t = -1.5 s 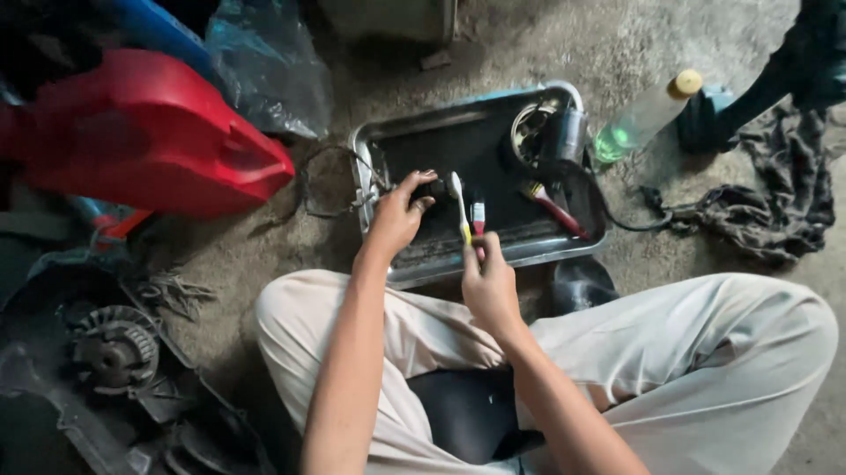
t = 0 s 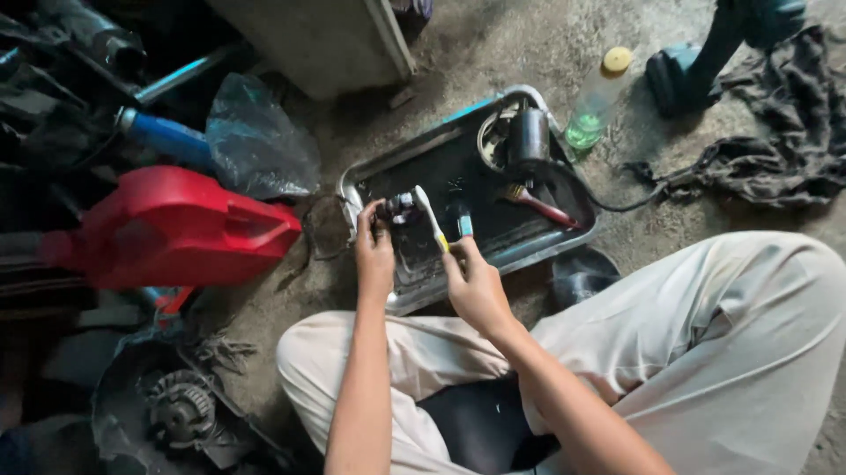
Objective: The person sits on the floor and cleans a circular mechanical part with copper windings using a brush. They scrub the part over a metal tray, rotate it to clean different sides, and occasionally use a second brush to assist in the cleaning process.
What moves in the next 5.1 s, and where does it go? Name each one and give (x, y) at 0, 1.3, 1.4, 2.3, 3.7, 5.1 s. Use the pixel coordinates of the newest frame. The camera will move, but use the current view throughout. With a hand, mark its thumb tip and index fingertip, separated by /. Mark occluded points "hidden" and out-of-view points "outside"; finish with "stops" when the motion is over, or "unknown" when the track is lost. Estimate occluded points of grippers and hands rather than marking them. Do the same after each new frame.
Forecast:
circular stator with copper windings: (394, 208) (400, 205) (401, 199) (416, 202) (407, 213) (394, 210)
white and yellow toothbrush: (435, 227) (428, 215) (434, 219) (496, 218) (433, 236) (434, 224)
left hand: (383, 220)/(381, 203) (397, 205)/(396, 187) (395, 203)/(396, 186) (400, 209)/(401, 179) (407, 218)/(397, 201) (400, 215)/(386, 200)
right hand: (447, 253)/(452, 248) (438, 250)/(443, 240) (444, 246)/(452, 244) (506, 238)/(503, 222) (444, 267)/(443, 234) (451, 255)/(447, 226)

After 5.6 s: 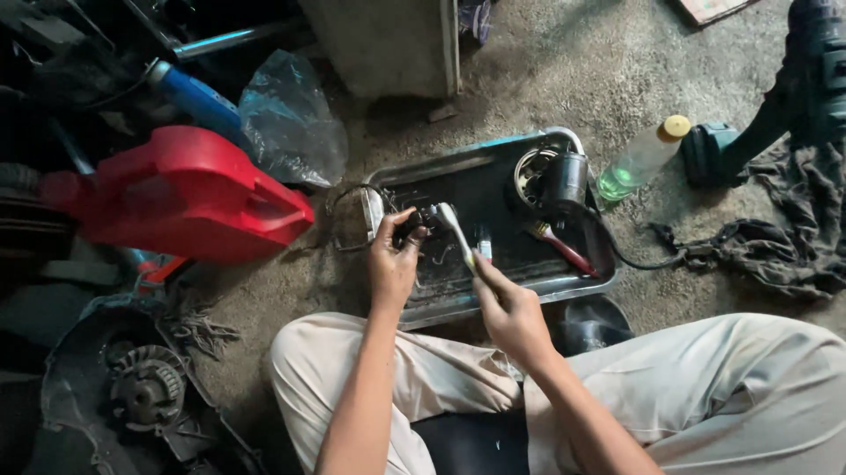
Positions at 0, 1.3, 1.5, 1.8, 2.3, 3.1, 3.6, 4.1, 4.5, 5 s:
circular stator with copper windings: (418, 223) (396, 221) (410, 218) (427, 221) (417, 222) (400, 236) (413, 244) (434, 242) (438, 246) (437, 248)
white and yellow toothbrush: (464, 247) (446, 269) (438, 253) (438, 259) (490, 270) (559, 264) stops
red paintbrush with yellow handle tip: (485, 249) (485, 249) (485, 249) (485, 249) (485, 249) (492, 274) (515, 239) (505, 235) (498, 245) (484, 247)
left hand: (423, 228)/(413, 213) (367, 219)/(380, 199) (387, 218)/(403, 205) (402, 219)/(418, 210) (383, 204)/(401, 198) (357, 214)/(407, 197) (362, 210)/(414, 208) (397, 205)/(442, 203) (409, 207)/(445, 211) (410, 210)/(444, 219)
right hand: (477, 283)/(478, 254) (469, 307)/(463, 272) (464, 291)/(458, 257) (461, 289)/(454, 257) (505, 304)/(508, 273) (506, 300)/(486, 288) (498, 238)/(498, 222) (474, 228)/(474, 225) (463, 246)/(467, 238) (453, 253)/(453, 235)

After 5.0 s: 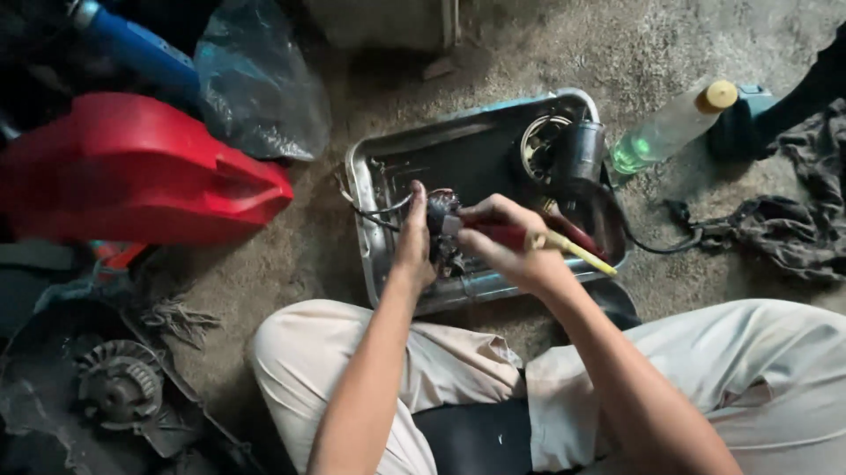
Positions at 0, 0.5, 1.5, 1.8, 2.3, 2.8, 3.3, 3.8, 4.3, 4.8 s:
circular stator with copper windings: (443, 227) (452, 238) (450, 229) (441, 219) (438, 220) (421, 206) (426, 207) (421, 205) (426, 207) (439, 224)
red paintbrush with yellow handle tip: (500, 234) (524, 217) (520, 214) (478, 254) (487, 250) (506, 240) (516, 242) (500, 250) (525, 230) (513, 188)
left hand: (413, 185)/(450, 193) (416, 194)/(449, 193) (412, 193)/(437, 189) (406, 181)/(448, 187) (406, 182)/(446, 189) (378, 189)/(412, 175) (384, 186)/(425, 171) (378, 182)/(419, 165) (381, 174)/(428, 168) (402, 183)/(433, 177)
right hand: (464, 239)/(465, 219) (485, 204)/(492, 193) (482, 202)/(486, 199) (451, 263)/(446, 248) (463, 261)/(450, 244) (474, 234)/(478, 228) (477, 239)/(482, 238) (463, 253)/(465, 245) (494, 227)/(494, 208) (471, 193)/(473, 181)

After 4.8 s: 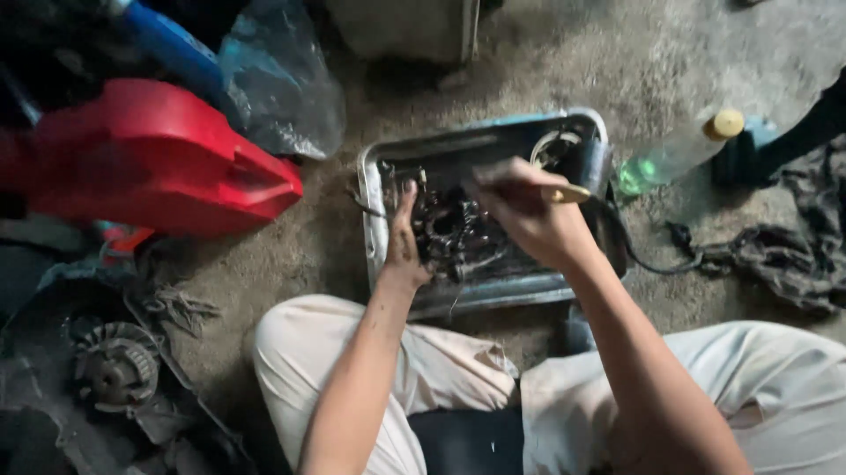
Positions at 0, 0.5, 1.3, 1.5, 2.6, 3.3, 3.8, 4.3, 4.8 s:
circular stator with copper windings: (444, 227) (435, 221) (364, 191) (368, 193) (364, 180) (231, 186) (248, 174) (482, 176) (507, 203)
red paintbrush with yellow handle tip: (522, 193) (522, 199) (578, 288) (559, 293) (553, 318) stops
left hand: (409, 185)/(439, 181) (403, 179)/(446, 185) (305, 180)/(348, 153) (308, 174)/(354, 149) (301, 162)/(359, 126) (156, 221)/(178, 142) (182, 239)/(197, 162) (437, 155)/(467, 152) (467, 176)/(495, 174)
right hand: (480, 197)/(482, 185) (493, 214)/(493, 202) (563, 298)/(555, 272) (560, 309)/(548, 275) (468, 311)/(427, 231) (376, 233)/(356, 196) (430, 193)/(429, 177) (622, 266)/(614, 243) (667, 240)/(669, 213)

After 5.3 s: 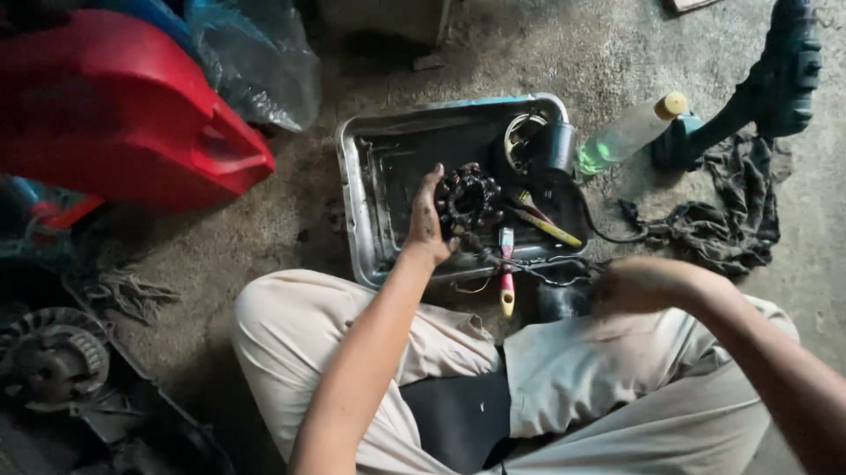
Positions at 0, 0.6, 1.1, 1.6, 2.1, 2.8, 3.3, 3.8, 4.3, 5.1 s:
circular stator with copper windings: (467, 201) (425, 224) (425, 224) (415, 216) (425, 222) (426, 231) (430, 237) (433, 241) (425, 229) (420, 213)
white and yellow toothbrush: (542, 224) (566, 205) (549, 201) (499, 214) (492, 203) (501, 211) (500, 208) (489, 207) (524, 209) (511, 211)
left hand: (438, 168)/(467, 174) (392, 196)/(427, 192) (397, 197)/(427, 186) (381, 183)/(414, 178) (400, 189)/(421, 194) (380, 185)/(426, 192) (390, 180)/(450, 207) (400, 181)/(408, 201) (381, 174)/(448, 196) (372, 183)/(412, 181)
right hand: (599, 300)/(605, 296) (524, 250)/(510, 232) (538, 236)/(541, 229) (493, 262)/(478, 226) (495, 238)/(478, 206) (498, 235)/(479, 207) (504, 232)/(483, 210) (500, 233)/(478, 210) (516, 237)/(499, 211) (498, 248)/(487, 213)

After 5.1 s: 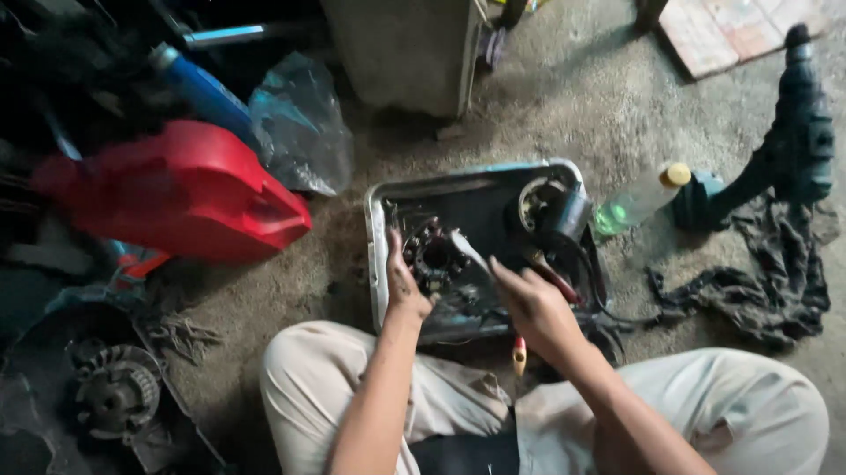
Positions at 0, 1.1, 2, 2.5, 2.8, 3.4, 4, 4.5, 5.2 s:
circular stator with copper windings: (432, 256) (439, 258) (428, 252) (442, 253) (434, 248) (428, 247) (437, 250) (444, 265) (451, 275)
white and yellow toothbrush: (485, 267) (482, 257) (478, 264) (472, 247) (469, 252) (474, 259) (481, 259) (484, 257) (493, 273)
left hand: (388, 229)/(426, 226) (397, 234)/(429, 229) (388, 230)/(418, 221) (403, 229)/(423, 237) (393, 226)/(423, 231) (389, 225)/(422, 217) (396, 224)/(432, 222) (397, 223)/(407, 228) (405, 227)/(464, 244)
right hand: (504, 290)/(493, 256) (497, 279)/(489, 253) (494, 292)/(488, 270) (489, 276)/(489, 269) (488, 285)/(483, 271) (489, 282)/(486, 268) (492, 279)/(492, 267) (509, 280)/(500, 269) (510, 286)/(499, 274)

